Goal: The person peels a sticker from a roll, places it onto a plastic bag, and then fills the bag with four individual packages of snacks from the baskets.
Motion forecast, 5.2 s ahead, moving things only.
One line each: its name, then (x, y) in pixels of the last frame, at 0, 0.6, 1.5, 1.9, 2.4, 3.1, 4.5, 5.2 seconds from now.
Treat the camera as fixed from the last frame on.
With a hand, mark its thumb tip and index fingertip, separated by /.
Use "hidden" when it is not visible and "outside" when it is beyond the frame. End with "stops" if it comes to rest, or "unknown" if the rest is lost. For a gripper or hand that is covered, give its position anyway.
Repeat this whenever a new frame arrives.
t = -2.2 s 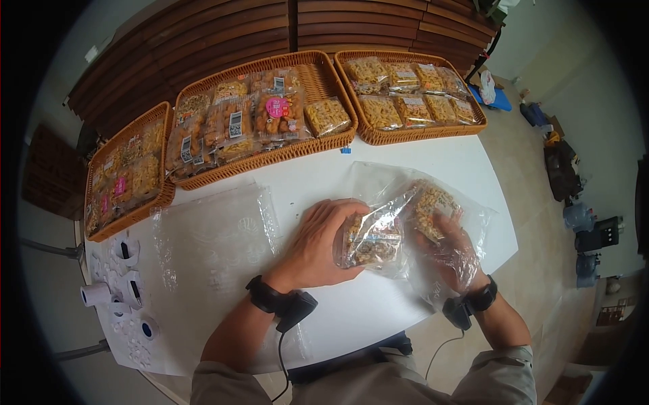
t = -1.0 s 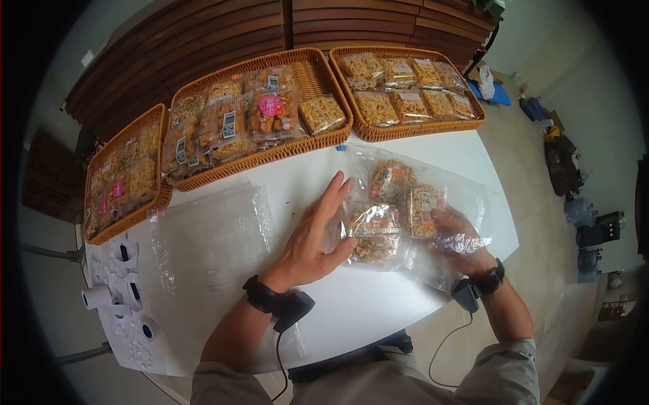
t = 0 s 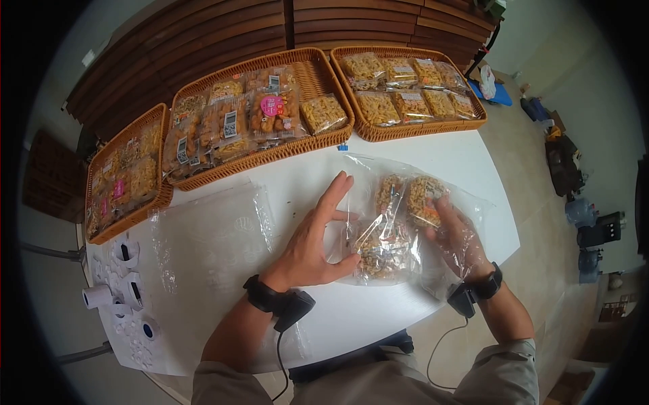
clear plastic bag: (414, 223) (407, 222) (395, 230) (396, 230) (392, 232) stops
round nut snack pack: (381, 251) (369, 253) (347, 261) (351, 256) (349, 265) stops
round nut snack pack: (426, 201) (398, 199) (355, 205) (357, 199) (357, 202) (351, 202) (354, 199) (357, 200)
round nut snack pack: (390, 194) (370, 192) hidden hidden hidden hidden hidden hidden
left hand: (352, 257)/(341, 173) (357, 247)/(336, 172) (344, 224)/(306, 164) (344, 221)/(313, 164) (346, 223)/(305, 159) (335, 216)/(304, 163) (339, 219)/(313, 164) (339, 218)/(321, 170)
right hand: (444, 196)/(425, 202) (422, 215)/(418, 191) (390, 234)/(397, 192) (400, 230)/(394, 210) (395, 237)/(387, 211) (383, 249)/(388, 197) (442, 270)/(433, 259) (456, 109)/(454, 100)

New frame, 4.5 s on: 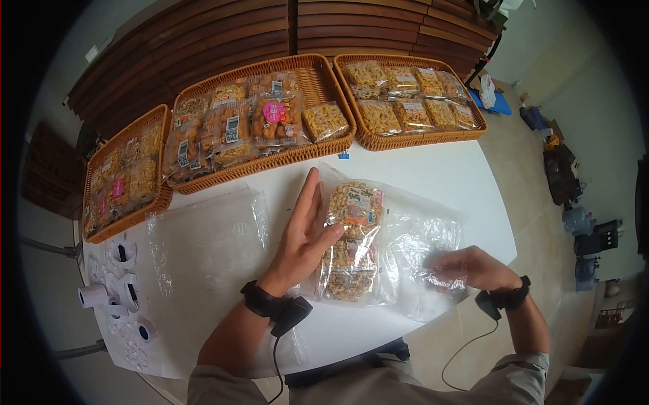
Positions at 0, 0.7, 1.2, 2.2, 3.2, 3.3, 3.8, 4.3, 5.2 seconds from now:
square yellow snack pack: (365, 75) (365, 75) (365, 75) (365, 73) (383, 105) (378, 105) (371, 106) stops
square yellow snack pack: (402, 80) (402, 80) (402, 80) (402, 80) (402, 80) (402, 80) (400, 78) (431, 110) (433, 115)
right hand: (440, 280)/(431, 269) (457, 120)/(456, 111) (376, 87)/(374, 53) (354, 85)/(370, 73) (391, 126)/(400, 114) (389, 122)/(402, 115) (393, 84)/(415, 75) (435, 117)/(447, 101) (425, 93)/(449, 84)

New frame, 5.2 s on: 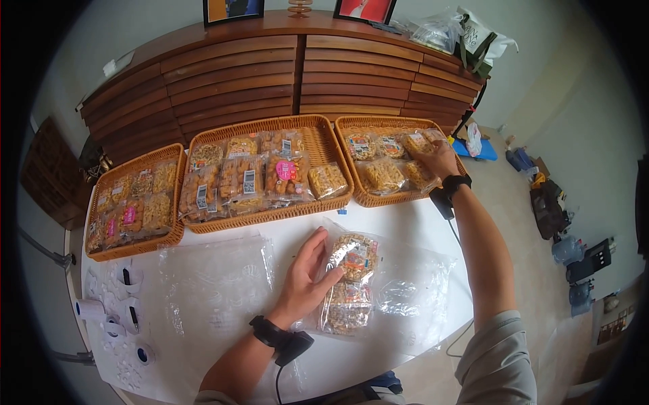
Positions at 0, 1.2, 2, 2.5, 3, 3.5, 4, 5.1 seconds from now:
stacked round nut snack packs: (360, 147) (360, 147) (359, 141) (359, 143) (359, 144) (359, 144) (378, 136) (377, 142)
square yellow snack pack: (419, 145) (448, 166) (452, 170) stops
right hand: (414, 153)/(436, 143) (442, 148)/(452, 142) (359, 149)/(374, 139) (354, 140)/(370, 139) (357, 139)/(373, 137) (361, 140)/(371, 144) (377, 131)/(391, 134) (393, 135)/(399, 142)

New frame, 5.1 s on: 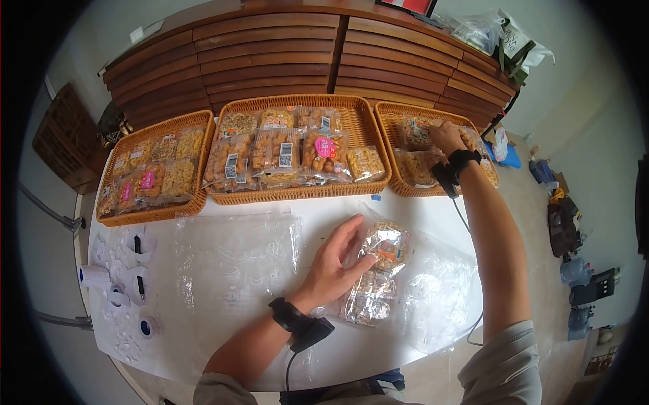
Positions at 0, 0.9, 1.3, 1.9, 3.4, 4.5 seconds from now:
stacked round nut snack packs: (417, 132) (404, 126) (407, 116) (412, 108) (487, 299) (494, 295)
right hand: (432, 127)/(436, 135) (401, 119)/(412, 128) (400, 120)/(416, 106) (404, 114)/(421, 110) (481, 288)/(478, 273) (490, 281)/(485, 268)

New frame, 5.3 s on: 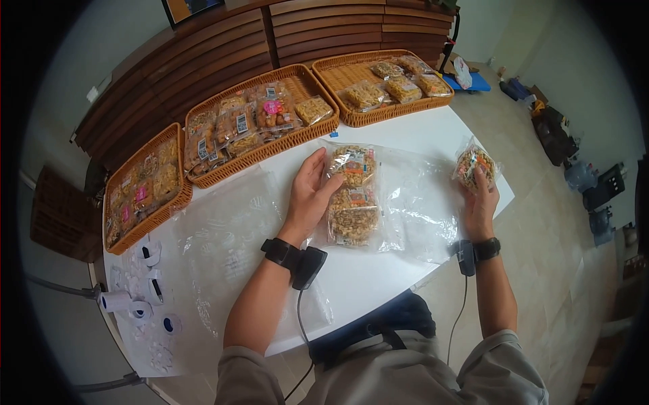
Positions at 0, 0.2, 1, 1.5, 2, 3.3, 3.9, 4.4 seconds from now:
stacked round nut snack packs: (475, 168) (473, 166) (472, 170) (470, 169) (470, 169) (469, 169) (533, 200) (313, 297)
left hand: (341, 175)/(325, 149) (341, 175)/(325, 150) (341, 176)/(324, 151) (344, 173)/(326, 149) (327, 124)/(326, 126) (132, 153)/(140, 150) (100, 175)/(107, 190) (117, 166)/(121, 173)
right hand: (480, 168)/(475, 161) (477, 167)/(473, 161) (477, 169)/(472, 164) (476, 169)/(470, 163) (475, 170)/(470, 163) (476, 170)/(468, 164) (552, 216)/(544, 199) (316, 301)/(306, 282)

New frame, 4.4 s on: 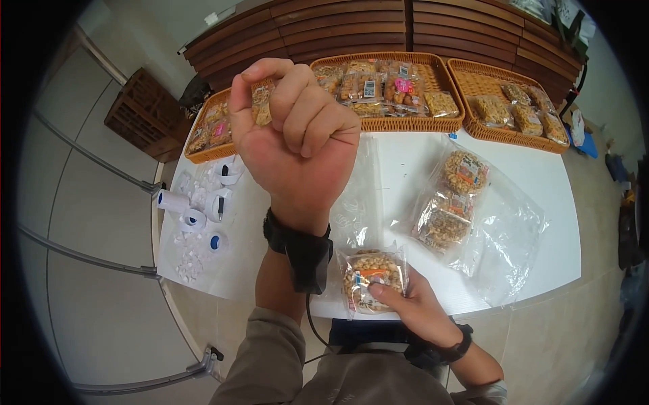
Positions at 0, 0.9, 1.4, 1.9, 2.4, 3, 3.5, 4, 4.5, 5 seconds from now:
clear plastic bag: (477, 221) (477, 221) (471, 225) (471, 227) (470, 227) (463, 217) (458, 216) stops
round nut snack pack: (444, 224) (444, 224) (441, 178) (439, 178) (439, 177) (439, 176) (433, 174) (433, 172) (431, 171) (427, 167)
round nut snack pack: (464, 172) (464, 172) (483, 160) (481, 159) (477, 159) (477, 158) (473, 160) stops
stacked round nut snack packs: (373, 280) (508, 300) (546, 292) (514, 300) (495, 299) (485, 243) (460, 237) (452, 230) (448, 228) (438, 229)
left hand: (238, 73)/(244, 78) (419, 237)/(459, 186) (413, 183)/(457, 178) (425, 215)/(452, 180) (425, 193)/(435, 157) (419, 188)/(424, 143) (412, 169)/(421, 141) (418, 172)/(418, 139) (417, 178)/(421, 140) (416, 179)/(417, 136)
right hand: (376, 285)/(373, 263) (505, 318)/(516, 281) (555, 290)/(545, 282) (520, 298)/(513, 291) (505, 289)/(496, 282) (491, 238)/(486, 226) (460, 237)/(461, 214) (469, 216)/(459, 211) (462, 225)/(469, 210) (445, 264)/(466, 206)

